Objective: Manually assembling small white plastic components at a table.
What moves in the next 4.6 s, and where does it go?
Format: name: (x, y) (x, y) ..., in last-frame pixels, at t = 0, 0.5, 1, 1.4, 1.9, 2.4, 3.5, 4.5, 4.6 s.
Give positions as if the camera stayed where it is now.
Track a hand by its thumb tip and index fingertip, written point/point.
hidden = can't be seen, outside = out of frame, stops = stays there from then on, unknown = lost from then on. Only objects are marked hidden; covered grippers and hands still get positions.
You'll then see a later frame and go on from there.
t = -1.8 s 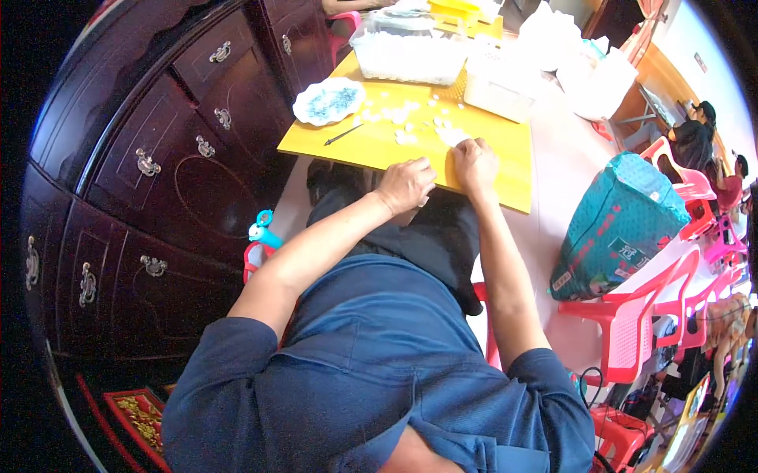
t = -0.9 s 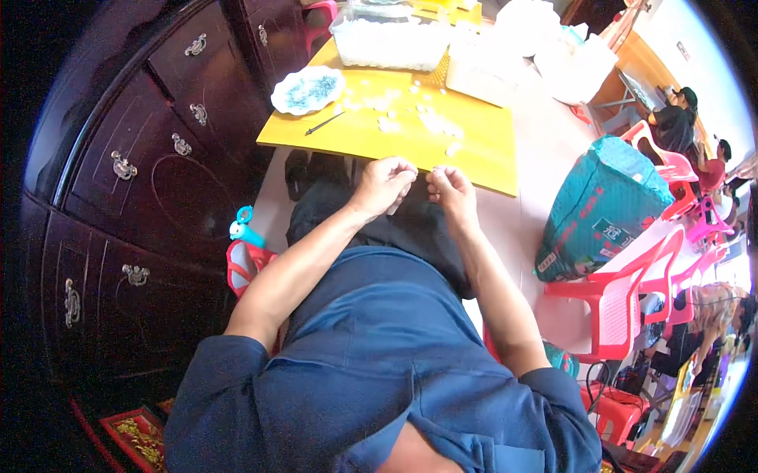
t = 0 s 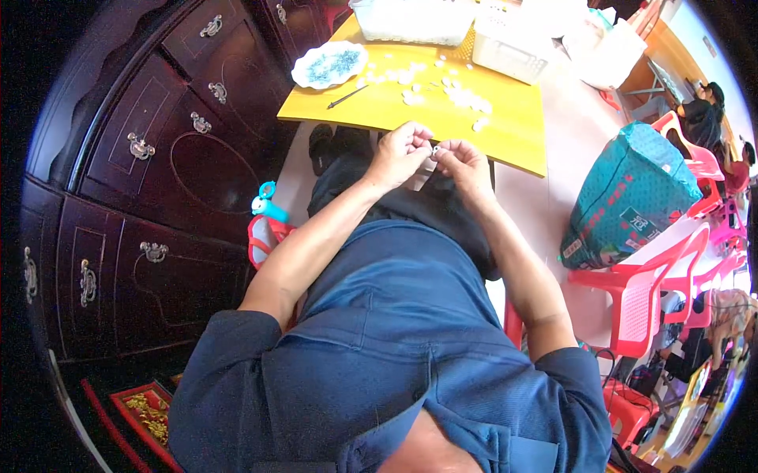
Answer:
small white plastic cap: (435, 149) (437, 150) (436, 154) (436, 152) (485, 133) (501, 131) (456, 140) (442, 146) (442, 146)
left hand: (429, 148)/(430, 139) (428, 148)/(429, 136) (429, 150)/(431, 138) (428, 148)/(430, 137) (448, 134)/(451, 122) (480, 123)/(472, 121) (439, 135)/(443, 131) (436, 143)/(439, 139) (437, 144)/(440, 139)
right hand: (440, 151)/(439, 148) (440, 152)/(440, 149) (438, 155)/(438, 153) (437, 154)/(437, 152) (486, 135)/(486, 128) (502, 132)/(504, 129) (458, 142)/(456, 137) (453, 147)/(451, 142) (452, 149)/(449, 144)

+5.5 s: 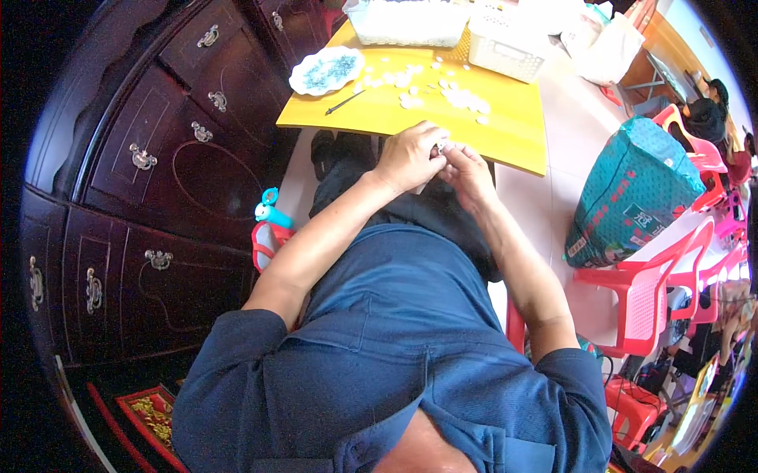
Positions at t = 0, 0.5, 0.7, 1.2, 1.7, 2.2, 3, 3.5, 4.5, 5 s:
left hand: (443, 155)/(445, 135) (437, 158)/(438, 142) (435, 157)/(438, 142) (429, 152)/(432, 138) (434, 147)/(432, 129) (437, 146)/(433, 127) (433, 151)/(429, 129) (432, 148)/(427, 129) (430, 155)/(434, 143) (431, 157)/(434, 149)
right hand: (447, 146)/(443, 147) (444, 149)/(437, 151) (444, 149)/(437, 149) (440, 148)/(434, 149) (441, 147)/(435, 148) (443, 147)/(437, 149) (444, 142)/(441, 146) (441, 145)/(436, 152) (437, 151)/(432, 157) (436, 155)/(429, 161)

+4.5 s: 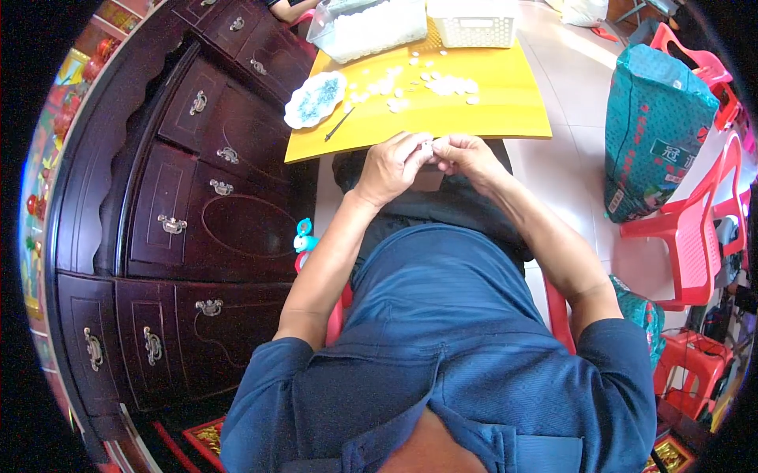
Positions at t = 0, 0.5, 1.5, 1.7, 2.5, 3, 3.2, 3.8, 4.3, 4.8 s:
small white plastic cap: (430, 144) (428, 149) (491, 103) (505, 94) stops
left hand: (426, 151)/(427, 138) (427, 153)/(428, 144) (448, 108)/(448, 99) (418, 100)/(416, 86) (407, 113)/(405, 111) (385, 117)/(384, 117) (388, 119)/(386, 119) (394, 125)/(392, 125) (407, 139)/(410, 141) (412, 137)/(417, 139)
right hand: (434, 145)/(432, 152) (434, 149)/(430, 156) (426, 173)/(431, 180) (428, 172)/(432, 176) (438, 161)/(441, 167) (462, 99)/(463, 93) (465, 95)/(468, 91) (455, 111)/(460, 112) (455, 114)/(460, 113) (439, 137)/(442, 137)

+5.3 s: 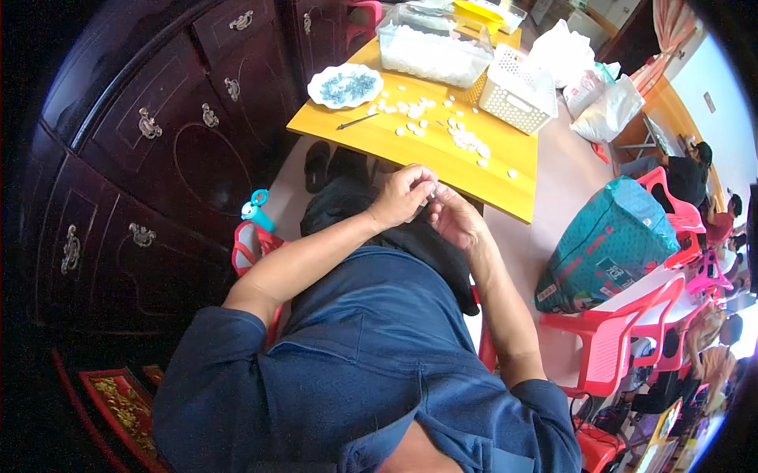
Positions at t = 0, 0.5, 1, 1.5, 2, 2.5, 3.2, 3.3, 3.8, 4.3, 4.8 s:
right hand: (442, 186)/(436, 186) (435, 195)/(432, 198) (435, 192)/(435, 187) (434, 192)/(437, 189) (432, 193)/(438, 191) (431, 193)/(438, 192) (430, 198)/(438, 198) stops

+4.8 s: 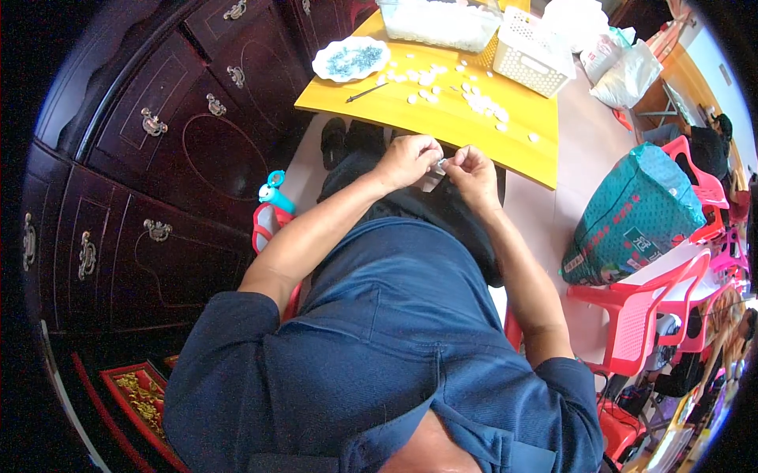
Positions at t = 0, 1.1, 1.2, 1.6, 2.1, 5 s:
small white plastic cap: (443, 162) (442, 161) (442, 162) (443, 156) (490, 139) (481, 143)
left hand: (439, 153)/(438, 157) (438, 154)/(439, 158) (438, 155)/(439, 159) (435, 147)/(438, 150) (465, 130)/(468, 123) (477, 142)/(471, 140)
right hand: (443, 165)/(454, 165) (444, 162)/(455, 165) (443, 163)/(455, 165) (443, 160)/(455, 162) (492, 140)/(498, 136) (482, 144)/(479, 141)

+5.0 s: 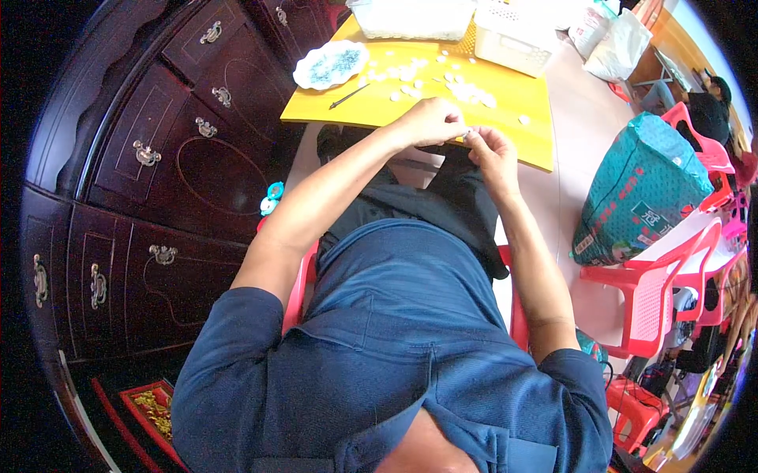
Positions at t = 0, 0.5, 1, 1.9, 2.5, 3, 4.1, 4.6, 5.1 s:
small white plastic cap: (470, 132) (470, 135) (468, 134) (467, 139) (469, 136) (469, 136) (519, 127) hidden hidden
left hand: (465, 132)/(459, 131) (470, 143)/(473, 130) (469, 141)/(465, 133) (468, 141)/(463, 138) (469, 137)/(468, 132) (469, 139)/(469, 130) (439, 97)/(443, 90) (443, 101)/(441, 96) (441, 105)/(440, 105)
right hand: (471, 133)/(467, 130) (475, 133)/(469, 135) (474, 134)/(468, 135) (472, 140)/(468, 139) (472, 138)/(469, 136) (471, 138)/(468, 137) (525, 124)/(530, 123) (483, 107)/(481, 101) (473, 119)/(476, 118)

